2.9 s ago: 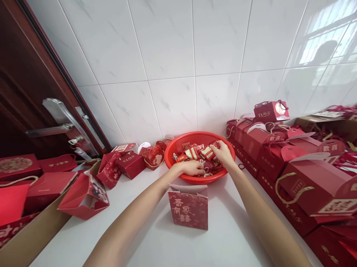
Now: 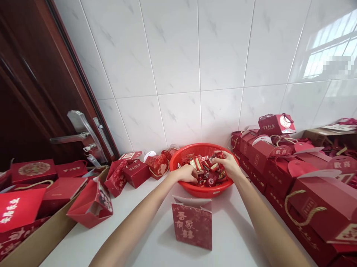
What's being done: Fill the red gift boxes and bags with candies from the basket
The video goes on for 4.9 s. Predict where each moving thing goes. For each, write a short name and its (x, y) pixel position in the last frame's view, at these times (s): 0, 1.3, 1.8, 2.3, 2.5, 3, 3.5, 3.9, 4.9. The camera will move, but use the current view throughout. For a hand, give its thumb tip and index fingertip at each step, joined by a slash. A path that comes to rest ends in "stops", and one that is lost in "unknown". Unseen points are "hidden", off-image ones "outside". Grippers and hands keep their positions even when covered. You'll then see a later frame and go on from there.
red floral gift box with gold characters: (193, 224) (193, 224) (193, 224) (193, 224) (193, 224) (198, 220) (198, 219) (198, 219) (211, 232)
handful of red wrapped candies: (218, 157) (218, 157) (218, 157) (213, 156) (216, 158) (201, 189) (201, 228) stops
left hand: (195, 180)/(197, 181) (200, 175)/(202, 174) (205, 162)/(203, 165) (199, 166)/(200, 159) (184, 188)/(183, 192) (190, 210)/(197, 192) (189, 213)/(196, 189) (189, 214)/(197, 191) (197, 253)/(213, 224)
right hand: (211, 159)/(215, 153) (215, 152)/(218, 152) (213, 153)/(215, 154) (208, 155)/(207, 153) (211, 155)/(211, 153) (200, 182)/(198, 182) (187, 188)/(189, 190) (185, 185)/(187, 190) (219, 165)/(213, 163)

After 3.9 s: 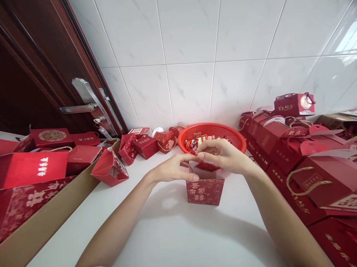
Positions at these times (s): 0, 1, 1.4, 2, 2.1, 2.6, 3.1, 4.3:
red floral gift box with gold characters: (205, 185) (218, 194) (216, 187) (216, 186) (216, 185) (209, 177) (210, 179) hidden
left hand: (199, 179)/(206, 162) (208, 207)/(222, 187) (208, 199)/(218, 182) (209, 195)/(217, 177) (208, 194)/(217, 177) (207, 175)/(210, 158) (206, 171)/(210, 154) (202, 168)/(203, 167)
right hand: (199, 154)/(199, 160) (226, 144)/(219, 142) (218, 149)/(213, 149) (204, 161)/(199, 156) (204, 158)/(200, 156) (211, 140)/(216, 140) (219, 157)/(215, 151) unknown

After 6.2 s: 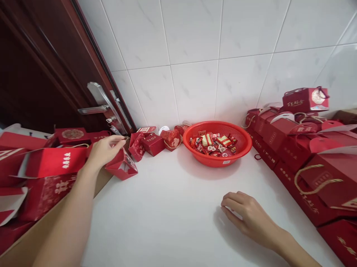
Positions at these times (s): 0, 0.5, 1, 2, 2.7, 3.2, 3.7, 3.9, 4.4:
red gift box with cartoon wedding couple: (122, 164) (136, 173) (212, 182) (199, 170) (205, 171) stops
handful of red and white wrapped candies: hidden hidden hidden hidden hidden (219, 138) (223, 134) (224, 134) (230, 130)
left hand: (129, 141)/(127, 142) (134, 166)/(135, 145) (203, 177)/(206, 154) (196, 152)/(197, 150) (197, 136)/(202, 143) (205, 154)/(210, 154) (210, 158)/(210, 158) (209, 158)/(210, 160) (219, 135)/(216, 139)
right hand: (226, 204)/(225, 212) (225, 203)/(220, 205) (225, 179)/(222, 174) (197, 186)/(192, 167) (219, 157)/(214, 146) (219, 145)/(218, 140) (220, 136)/(220, 134) (220, 135)/(221, 134) (225, 129)/(228, 130)

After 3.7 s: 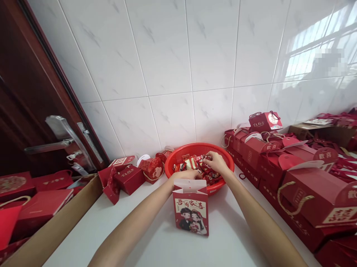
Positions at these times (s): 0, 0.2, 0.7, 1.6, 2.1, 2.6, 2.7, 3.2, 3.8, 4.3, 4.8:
handful of red and white wrapped candies: (208, 158) (208, 158) (214, 154) (215, 152) (216, 152) (215, 151) (215, 151) (215, 151) (212, 157) (216, 154) (215, 153)
left hand: (197, 188)/(198, 187) (197, 188)/(198, 190) (203, 161)/(201, 164) (197, 163)/(196, 157) (201, 186)/(207, 181) (199, 186)/(205, 187) (199, 187)/(204, 188) (203, 162)/(201, 159) (203, 162)/(201, 155) (199, 171)/(201, 170) (199, 180)/(198, 179)
right hand: (205, 160)/(204, 158) (205, 159)/(206, 158) (208, 154)/(211, 154) (211, 152)/(212, 153) (211, 152)/(212, 153) (212, 152)/(211, 152) (211, 152)/(211, 152) (211, 151)/(212, 153) (203, 159)/(208, 160) (207, 154)/(211, 155) (208, 153)/(211, 154)

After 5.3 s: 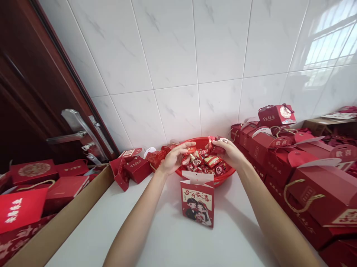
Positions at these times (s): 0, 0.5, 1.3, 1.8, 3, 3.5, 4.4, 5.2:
red gift box with cartoon wedding couple: (197, 200) (197, 200) (201, 202) (200, 201) (201, 199) (201, 198) (200, 203) (292, 247)
handful of red and white wrapped candies: (218, 145) (222, 152) (213, 165) (215, 160) hidden hidden hidden hidden
small red wrapped candy: (190, 151) (190, 175) (192, 173) hidden hidden hidden hidden hidden
left hand: (189, 151)/(196, 146) (191, 181)/(194, 175) (197, 178)/(207, 163) (196, 182)/(201, 179) (197, 191)/(200, 176) (193, 182)/(201, 170) (196, 181)/(194, 178) (195, 171)/(197, 177)
right hand: (211, 142)/(213, 145) (208, 161)/(206, 160) (206, 174)/(206, 176) (206, 171)/(206, 171) (197, 161)/(195, 165) (197, 164)/(201, 169) (205, 177)/(217, 183) (333, 195)/(317, 196)

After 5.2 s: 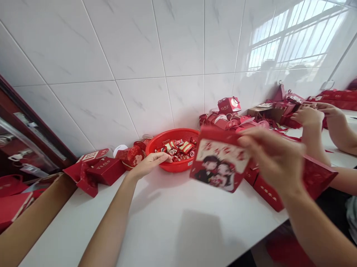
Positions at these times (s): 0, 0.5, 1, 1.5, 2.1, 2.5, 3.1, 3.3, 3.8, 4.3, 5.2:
red gift box with cartoon wedding couple: (220, 159) (287, 95) (245, 137) (219, 162) (219, 157) stops
red floral gift box with gold characters: (83, 179) (83, 179) (83, 179) (83, 179) (83, 179) (80, 181) (139, 199) (161, 180) (170, 190) (170, 198) (173, 209)
left hand: (170, 155)/(173, 162) (172, 160)/(174, 160) (172, 161)/(173, 161) (171, 163)/(172, 162) (137, 160)/(141, 155) (80, 190)/(80, 179) (121, 165)/(127, 167) (151, 161)/(155, 165) (157, 164)/(158, 164) (158, 174)/(164, 171) (177, 168)/(181, 163)
right hand: (242, 138)/(239, 143) (321, 66)/(320, 71) unknown

